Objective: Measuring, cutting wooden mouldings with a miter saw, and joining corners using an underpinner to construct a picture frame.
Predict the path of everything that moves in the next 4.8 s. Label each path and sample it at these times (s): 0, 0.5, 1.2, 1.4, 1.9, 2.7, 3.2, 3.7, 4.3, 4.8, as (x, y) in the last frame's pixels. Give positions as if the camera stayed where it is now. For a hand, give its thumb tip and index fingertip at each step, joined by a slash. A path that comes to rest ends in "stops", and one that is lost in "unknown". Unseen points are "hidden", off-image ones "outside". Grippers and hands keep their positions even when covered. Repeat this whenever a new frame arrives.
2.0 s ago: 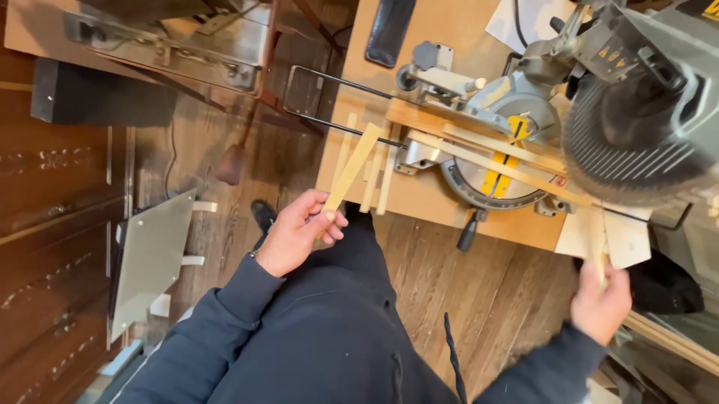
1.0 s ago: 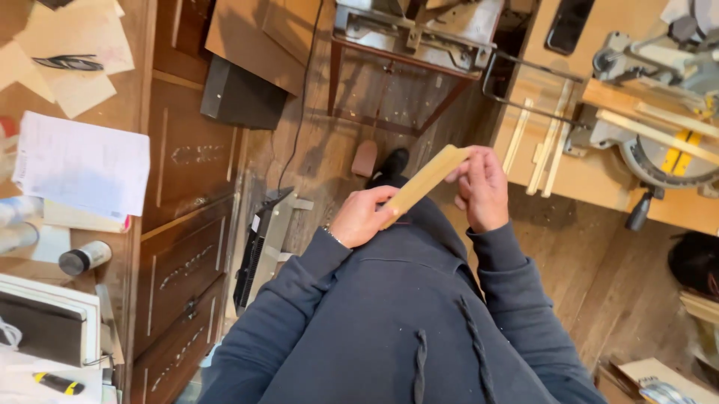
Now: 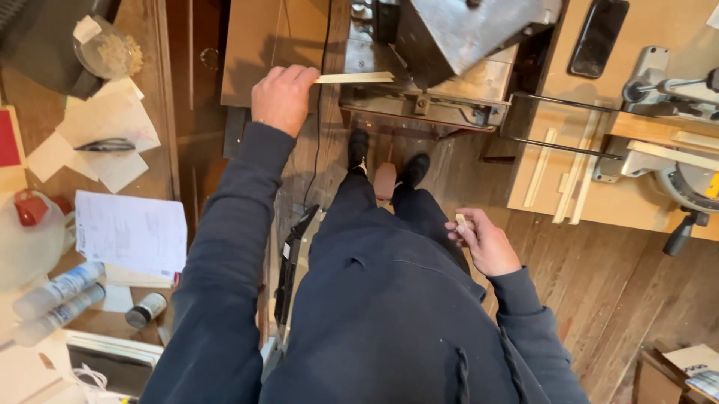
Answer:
light wooden moulding strip: (348, 79) (354, 82) (336, 75) (334, 74) (335, 70) (332, 66) (320, 64) (331, 74) (338, 74) (344, 65)
light wooden moulding strip: (461, 221) (371, 101) (357, 67) (356, 68) (347, 62) hidden hidden hidden hidden hidden
left hand: (304, 82)/(314, 76) (311, 84)/(321, 74) (311, 85)/(318, 65) (311, 82)/(317, 63) (312, 80)/(318, 59) (313, 82)/(318, 63) (298, 75)/(292, 51) (304, 83)/(298, 74) (309, 80)/(307, 75) (312, 70)/(308, 65)
right hand: (462, 223)/(457, 210) (376, 111)/(378, 92) (366, 64)/(361, 59) (366, 65)/(359, 61) (344, 75)/(354, 67) (344, 75)/(343, 53) (351, 65)/(342, 56) (347, 74)/(352, 71) (353, 76)/(359, 73) (368, 72)/(370, 66)

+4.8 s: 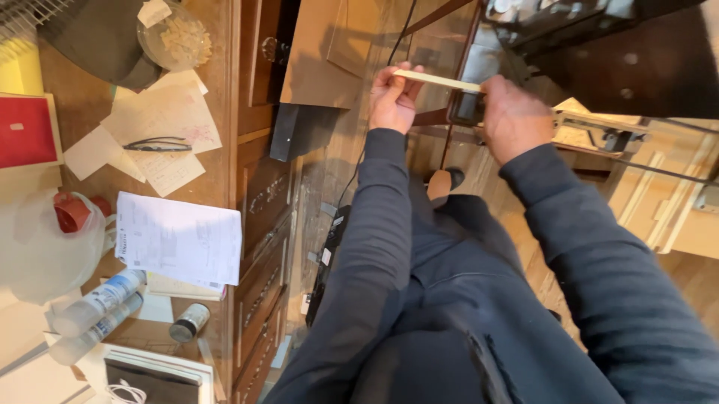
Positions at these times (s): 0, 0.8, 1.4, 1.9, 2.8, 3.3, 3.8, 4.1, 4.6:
light wooden moulding strip: (447, 82) (477, 75) (479, 71) (474, 73) (470, 69) (461, 74) (467, 70) stops
left hand: (397, 79)/(393, 72) (460, 72)/(472, 70) (462, 72)/(478, 72) (458, 75)/(475, 70) (456, 66)/(472, 55) (449, 77)/(464, 74) stops
right hand: (488, 100)/(490, 93) (499, 90)/(501, 72) (466, 113)/(495, 59) (464, 107)/(485, 61) (460, 115)/(479, 69) (458, 116)/(478, 68) (464, 110)/(483, 63) stops

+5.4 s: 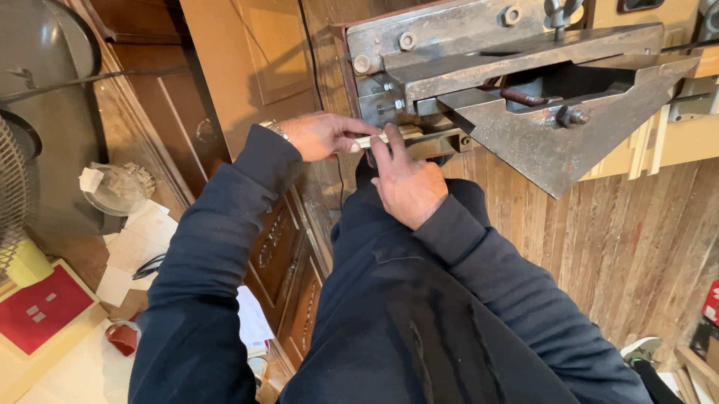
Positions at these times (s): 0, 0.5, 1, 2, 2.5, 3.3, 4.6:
light wooden moulding strip: (370, 141) (368, 142) (364, 142) (358, 142) (349, 145) (351, 137) (363, 136)
left hand: (358, 148)/(378, 133) (356, 147)/(380, 133) (332, 152)/(342, 131) (326, 153)/(319, 142) (310, 157)/(301, 142) (322, 135)/(316, 127) (343, 145)/(358, 130)
right hand: (377, 184)/(377, 138) (375, 187)/(375, 138) (376, 186)/(375, 136) (375, 183)/(375, 135) (373, 188)/(374, 144) (373, 188)/(371, 142) (398, 166)/(388, 115)

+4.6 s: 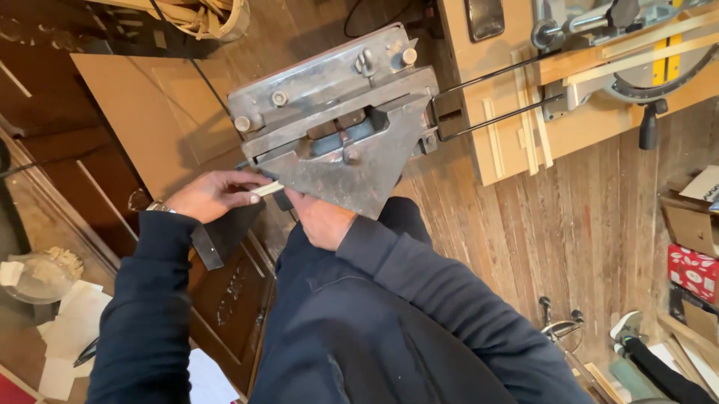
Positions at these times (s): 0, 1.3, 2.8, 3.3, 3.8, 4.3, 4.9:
light wooden moulding strip: (270, 189) (282, 179) stops
left hand: (254, 200)/(268, 184) (259, 190)/(271, 177) (263, 190)/(254, 184) stops

